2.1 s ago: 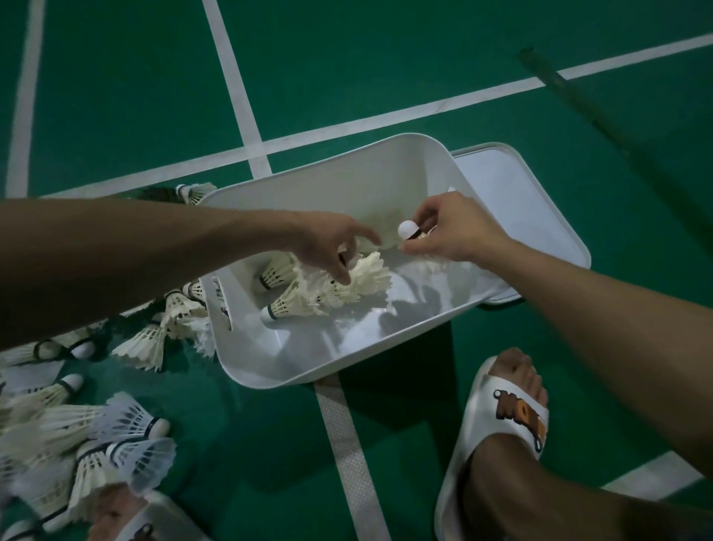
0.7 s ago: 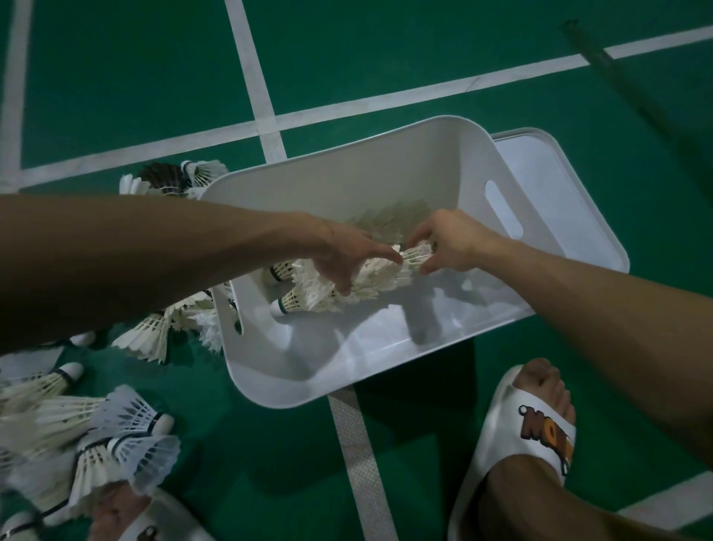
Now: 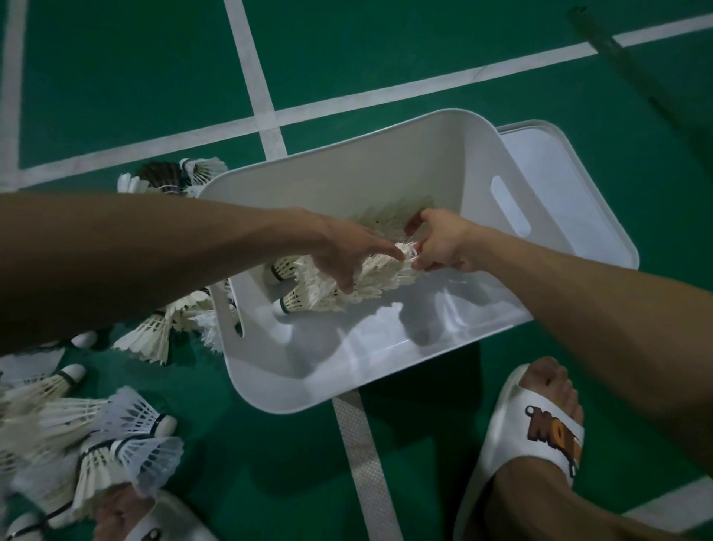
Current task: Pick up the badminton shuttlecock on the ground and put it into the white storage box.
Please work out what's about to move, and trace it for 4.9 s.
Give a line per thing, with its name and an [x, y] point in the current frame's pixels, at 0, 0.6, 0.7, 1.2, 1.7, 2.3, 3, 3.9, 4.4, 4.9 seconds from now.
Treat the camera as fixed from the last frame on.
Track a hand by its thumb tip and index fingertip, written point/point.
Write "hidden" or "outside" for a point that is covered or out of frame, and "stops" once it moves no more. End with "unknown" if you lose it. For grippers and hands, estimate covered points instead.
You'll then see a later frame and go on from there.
white feather shuttlecock: [398, 258] [384, 261] [391, 258] [439, 232] [448, 243] [444, 246] [433, 249] [428, 244] stops
left hand: [351, 292]/[404, 250] [367, 279]/[367, 252] [378, 276]/[381, 250] [426, 246]/[414, 211] [372, 297]/[423, 237] [369, 287]/[412, 247] [368, 295]/[421, 235] [338, 306]/[389, 250] [338, 301]/[388, 245] [337, 300]/[396, 252]
right hand: [414, 269]/[407, 239] [418, 254]/[420, 229] [415, 254]/[416, 228] [439, 256]/[437, 220] [469, 245]/[450, 223] [474, 242]/[451, 231] [436, 268]/[435, 218] [425, 260]/[435, 231] [433, 258]/[437, 210] [437, 260]/[429, 230]

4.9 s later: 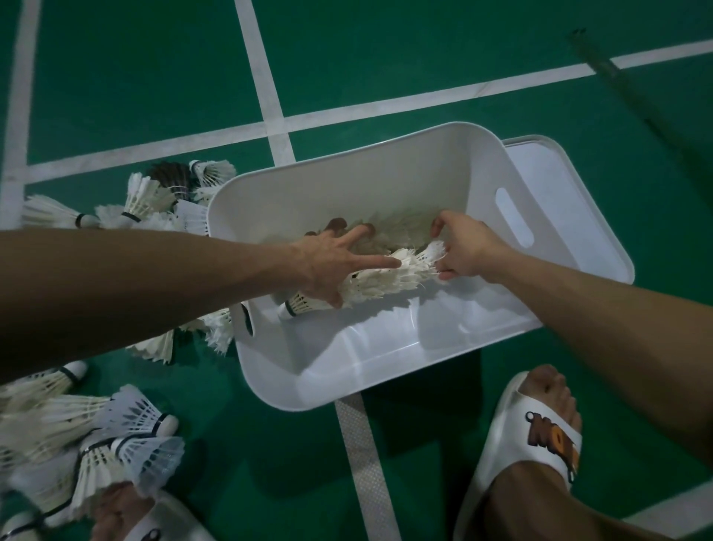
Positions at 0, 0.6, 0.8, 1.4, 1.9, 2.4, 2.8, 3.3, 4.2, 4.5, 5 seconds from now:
white feather shuttlecock: [218, 328] [218, 328] [218, 328] [218, 328] [210, 335] [202, 343] [214, 358] [228, 342] [161, 338] [123, 255] [344, 269]
white feather shuttlecock: [155, 347] [155, 347] [155, 347] [155, 347] hidden hidden hidden hidden [89, 387] [13, 302] [213, 230]
white feather shuttlecock: [192, 314] [192, 314] [192, 314] [192, 314] [192, 314] [187, 325] [190, 332] [196, 362] [145, 352] [97, 248] [274, 190]
left hand: [342, 306]/[401, 259] [342, 316]/[391, 263] [345, 303]/[379, 244] [117, 295]/[109, 256] [174, 354]/[176, 318] [191, 337]/[200, 300] [189, 342]/[179, 326] [198, 376]/[187, 329] [144, 358]/[137, 337] [94, 275]/[83, 229] [290, 215]/[274, 168]
right hand: [441, 269]/[433, 239] [435, 276]/[430, 239] [439, 260]/[441, 236] [89, 288]/[85, 254] [177, 350]/[169, 298] [208, 351]/[190, 307] [196, 348]/[222, 344] [200, 359]/[222, 351] [135, 355]/[140, 341] [89, 288]/[140, 211] [320, 282]/[334, 236]

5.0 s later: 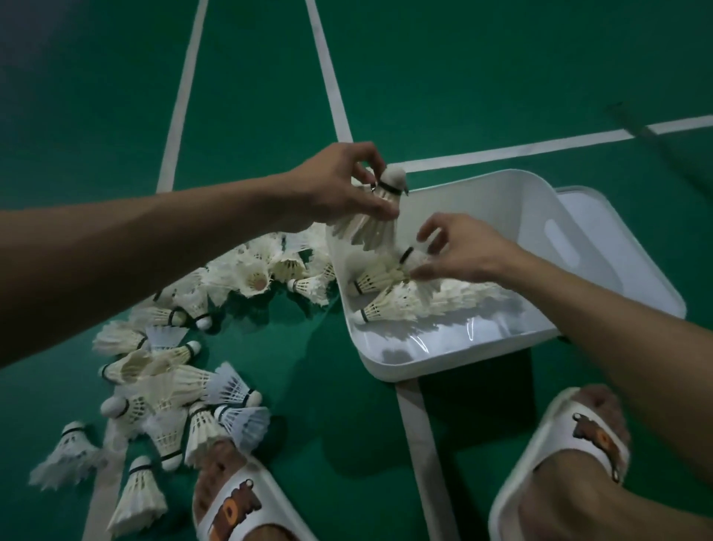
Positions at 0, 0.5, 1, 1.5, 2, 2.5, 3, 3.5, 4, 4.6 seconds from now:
white feather shuttlecock: [421, 269] [390, 330] [386, 350] [392, 358] stops
white feather shuttlecock: [354, 221] [354, 241] [353, 249] [355, 258] [365, 253] [413, 278] [473, 280] [447, 334] [445, 345] [463, 338]
white feather shuttlecock: [382, 204] [380, 212] [374, 226] [378, 233] [393, 231] [445, 241] [417, 259] [411, 271] [395, 280] [395, 280]
left hand: [401, 215]/[388, 188] [393, 235]/[386, 214] [396, 242]/[390, 221] [399, 249]/[395, 228] [407, 248]/[397, 227] [441, 265]/[429, 243] [400, 290]/[411, 264] [397, 294]/[409, 275] [391, 303]/[398, 280] [394, 303]/[398, 280]
right hand: [405, 274]/[414, 244] [384, 337]/[398, 317] [382, 359]/[390, 333] [392, 365]/[386, 341] [403, 316]/[395, 298] [425, 262]/[426, 246] [450, 267]/[454, 262] [434, 339]/[436, 324] [416, 346]/[413, 329] [478, 335]/[457, 317]

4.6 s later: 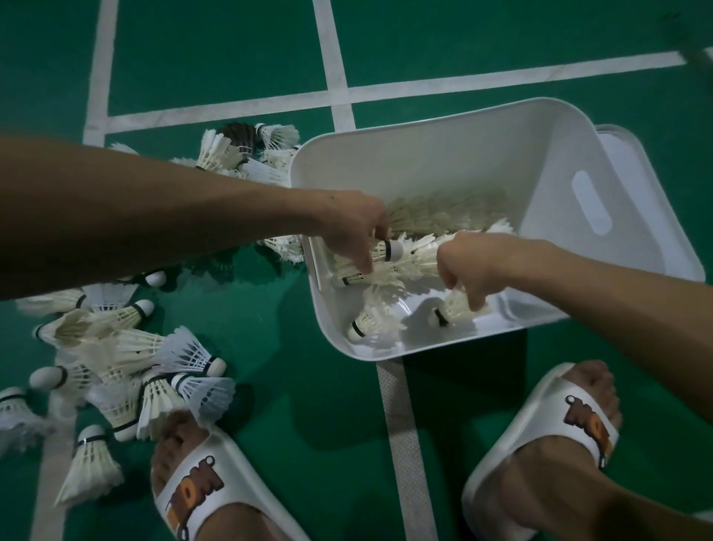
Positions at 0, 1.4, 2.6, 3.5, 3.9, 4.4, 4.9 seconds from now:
white feather shuttlecock: [499, 231] [499, 231] [499, 231] [499, 231] [499, 231] [492, 252] [491, 239]
white feather shuttlecock: [455, 309] [397, 322] stops
white feather shuttlecock: [377, 252] [379, 248] [462, 298] [433, 317] stops
left hand: [376, 269]/[383, 239] [378, 265]/[377, 241] [395, 329]/[431, 308] [392, 326]/[428, 295] [402, 305]/[421, 291] [364, 266]/[429, 260] [374, 267]/[426, 249]
right hand: [472, 308]/[450, 285] [408, 328]/[403, 303] [460, 313]/[474, 292] [439, 324]/[424, 293] [445, 314]/[424, 288] [488, 269]/[493, 240] [495, 249]/[489, 221]

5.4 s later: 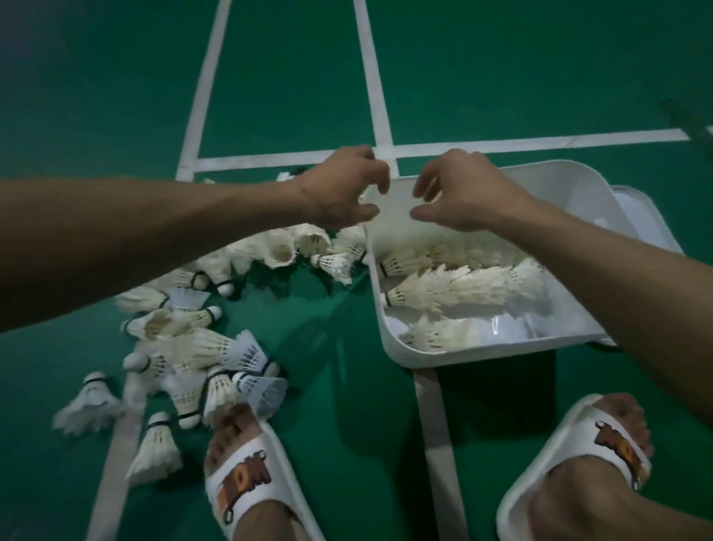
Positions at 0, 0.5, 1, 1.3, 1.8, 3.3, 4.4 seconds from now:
white feather shuttlecock: [333, 265] [333, 265] [325, 264] [327, 265] [314, 236] [513, 270] [496, 329]
white feather shuttlecock: [280, 249] [280, 249] [272, 270] [268, 264] [248, 263] [450, 293] [441, 304]
white feather shuttlecock: hidden hidden hidden hidden hidden [416, 282] [410, 296]
left hand: [380, 206]/[384, 190] [280, 247]/[280, 210] [271, 261]/[278, 231] [263, 246]/[271, 238] [244, 241]/[245, 238] [442, 266]/[474, 268] [437, 282]/[466, 284]
right hand: [407, 211]/[414, 196] [277, 251]/[292, 225] [315, 271]/[299, 220] [334, 264]/[300, 221] [328, 229]/[312, 211] [527, 285]/[500, 249] [507, 335]/[498, 315]

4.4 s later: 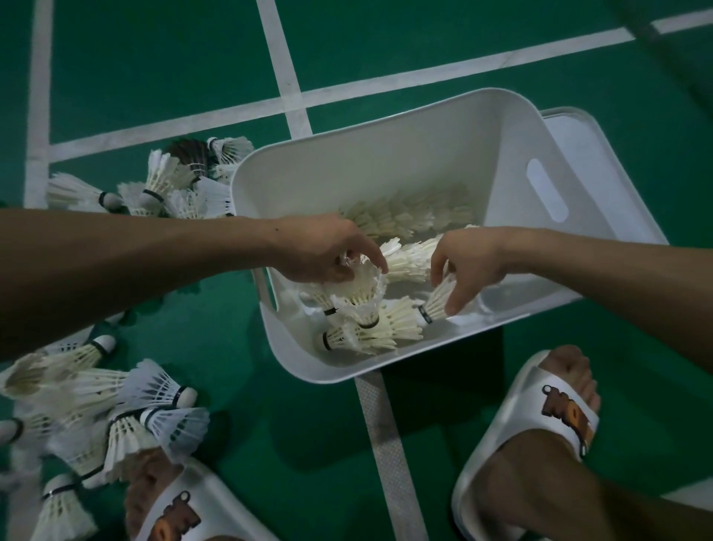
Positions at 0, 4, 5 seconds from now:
white feather shuttlecock: [439, 301] [413, 314] hidden
white feather shuttlecock: [362, 297] [444, 302] [440, 272]
white feather shuttlecock: [326, 292] [329, 300] [397, 280]
left hand: [355, 271]/[390, 266] [369, 296]/[400, 282] [431, 271]/[452, 228]
right hand: [445, 313]/[437, 289] [440, 313]/[430, 289] [444, 285]/[418, 218]

